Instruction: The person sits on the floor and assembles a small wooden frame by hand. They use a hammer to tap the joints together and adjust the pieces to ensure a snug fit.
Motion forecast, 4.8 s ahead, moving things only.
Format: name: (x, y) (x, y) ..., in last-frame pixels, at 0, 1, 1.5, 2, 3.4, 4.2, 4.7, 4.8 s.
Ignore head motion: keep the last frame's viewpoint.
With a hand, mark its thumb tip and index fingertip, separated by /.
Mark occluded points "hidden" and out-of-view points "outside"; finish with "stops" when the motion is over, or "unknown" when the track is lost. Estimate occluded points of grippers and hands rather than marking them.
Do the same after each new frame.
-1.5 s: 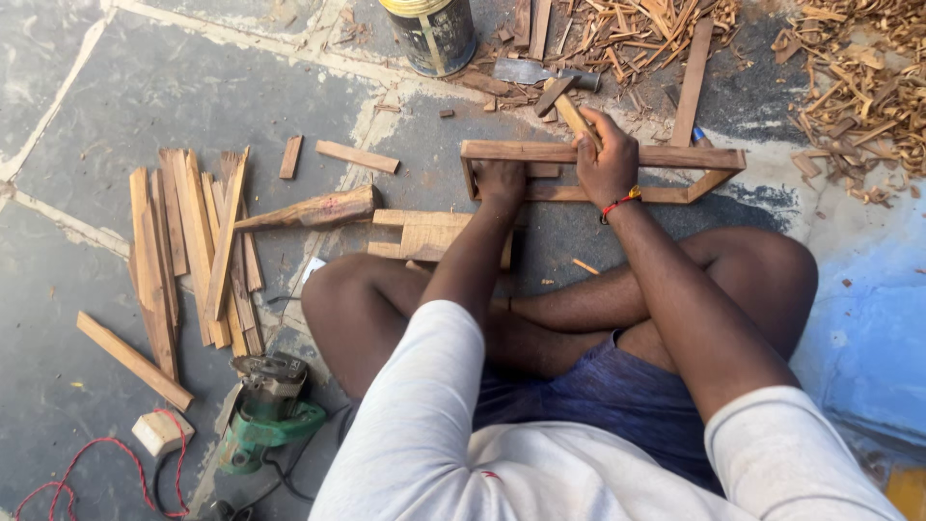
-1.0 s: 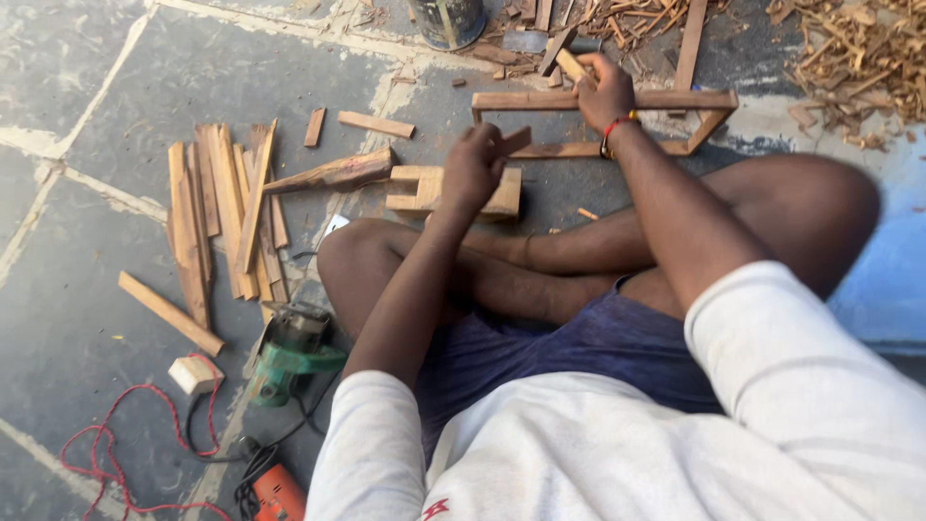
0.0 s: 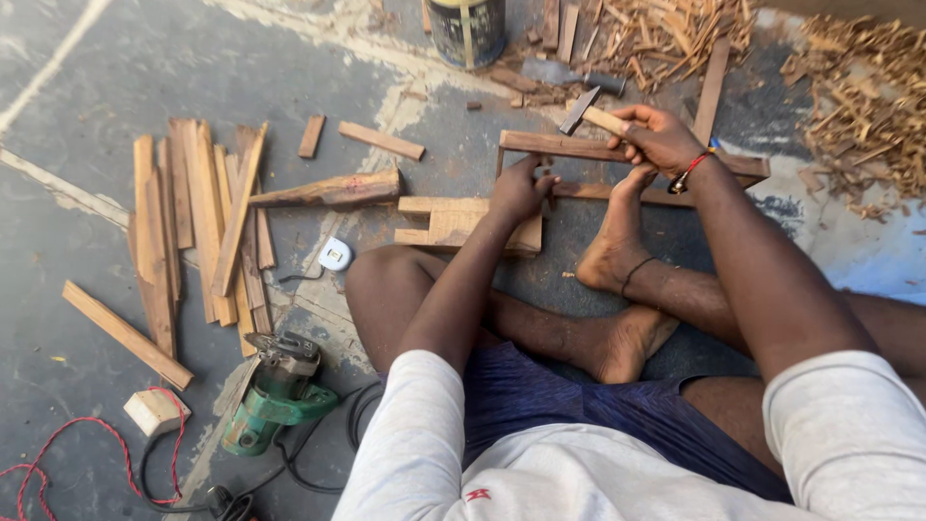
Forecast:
small wooden-handled hammer: (602, 120) (599, 89) (599, 82) (600, 76) (583, 119) stops
long wooden frame: (629, 166) (630, 149) (630, 149) (630, 149) (644, 147) (648, 138) (641, 142) (642, 143)
short wooden crosspiece: (546, 177) (551, 168) (546, 158) (550, 160) (583, 182) (559, 156) stops
left hand: (558, 180)/(545, 166) (557, 151)/(557, 140) (562, 157)/(558, 126) (569, 159)/(559, 152) (590, 185)/(581, 174) (570, 155)/(560, 152) stops
right hand: (622, 124)/(611, 118) (627, 111)/(615, 107) (631, 112)/(619, 107) (630, 110)/(615, 105) (611, 143)/(610, 129) (574, 149)/(578, 107) (571, 146)/(573, 115) (572, 145)/(575, 118)

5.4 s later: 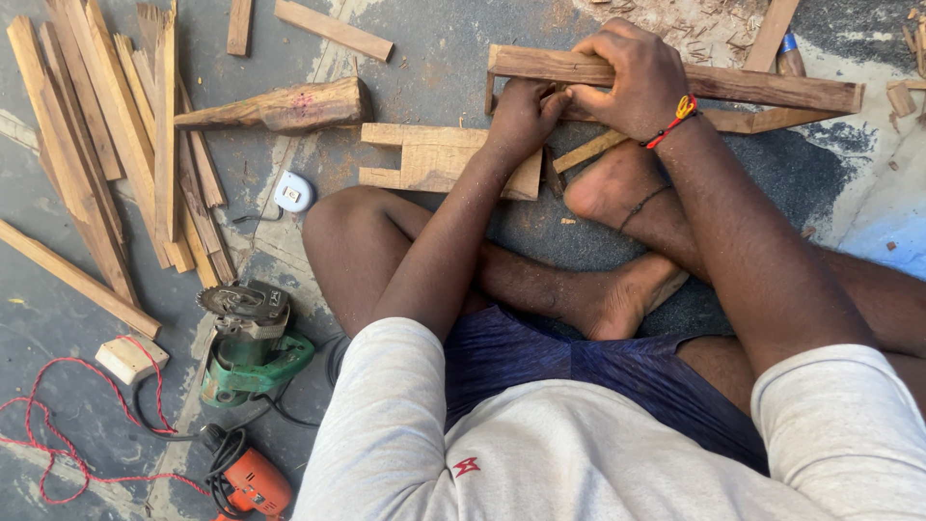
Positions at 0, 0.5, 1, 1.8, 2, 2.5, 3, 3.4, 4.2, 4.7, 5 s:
small wooden-handled hammer: (582, 153) (582, 153) (582, 153) (582, 153) (582, 153) (582, 153) (582, 153) (582, 153) (608, 182) (594, 180) (577, 185)
long wooden frame: (670, 94) (669, 94) (667, 92) (665, 92) (666, 92) (666, 94) (653, 98) (659, 96) (658, 85) stops
left hand: (573, 92)/(564, 94) (572, 92)/(566, 89) (572, 91)/(562, 90) (569, 92)/(563, 90) (568, 93)/(562, 85) (565, 111)/(541, 78) (509, 8)/outside (520, 53)/(531, 19) (585, 169)/(590, 149) stops
right hand: (571, 88)/(580, 62) (575, 84)/(582, 57) (572, 84)/(579, 55) (571, 84)/(576, 55) (573, 88)/(575, 53) (599, 85)/(581, 28) (600, 82)/(583, 36) (608, 74)/(594, 31) (597, 63)/(593, 42) (592, 63)/(592, 43) (599, 58)/(593, 39)

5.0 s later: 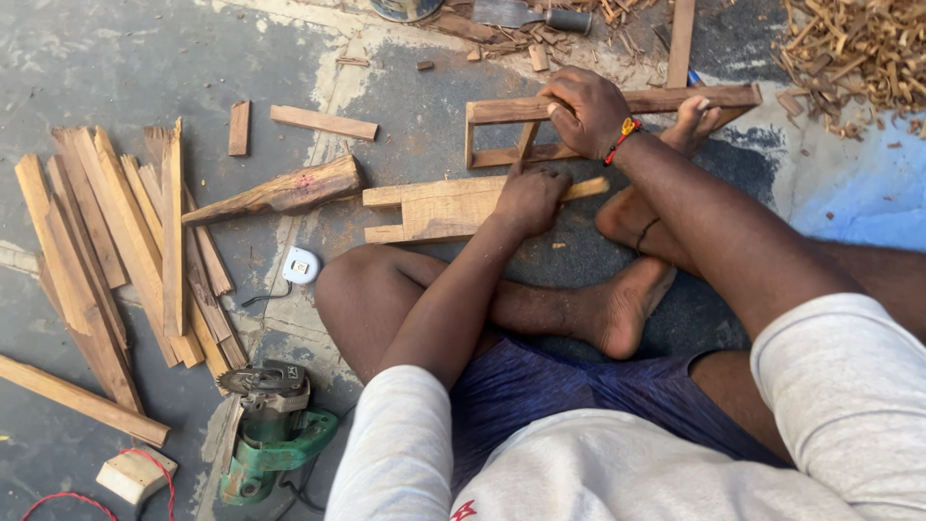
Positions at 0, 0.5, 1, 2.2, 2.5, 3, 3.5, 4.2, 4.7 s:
small wooden-handled hammer: (569, 192) (580, 188) (575, 129) (591, 80) (586, 84) (603, 59) (592, 96) (591, 133) (586, 136)
left hand: (558, 197)/(564, 186) (549, 190)/(577, 172) (483, 100)/(509, 83) (502, 79)/(503, 89) (500, 77)/(506, 89) (501, 80)/(505, 87) (502, 79)/(507, 85) (500, 82)/(506, 92) (502, 83)/(507, 93)
right hand: (557, 108)/(550, 95) (560, 123)/(579, 122) (596, 150)/(596, 147) (601, 115)/(613, 73) (599, 111)/(605, 70) (613, 95)/(621, 49) (595, 125)/(602, 79) (591, 152)/(600, 131) (592, 157)/(598, 137)

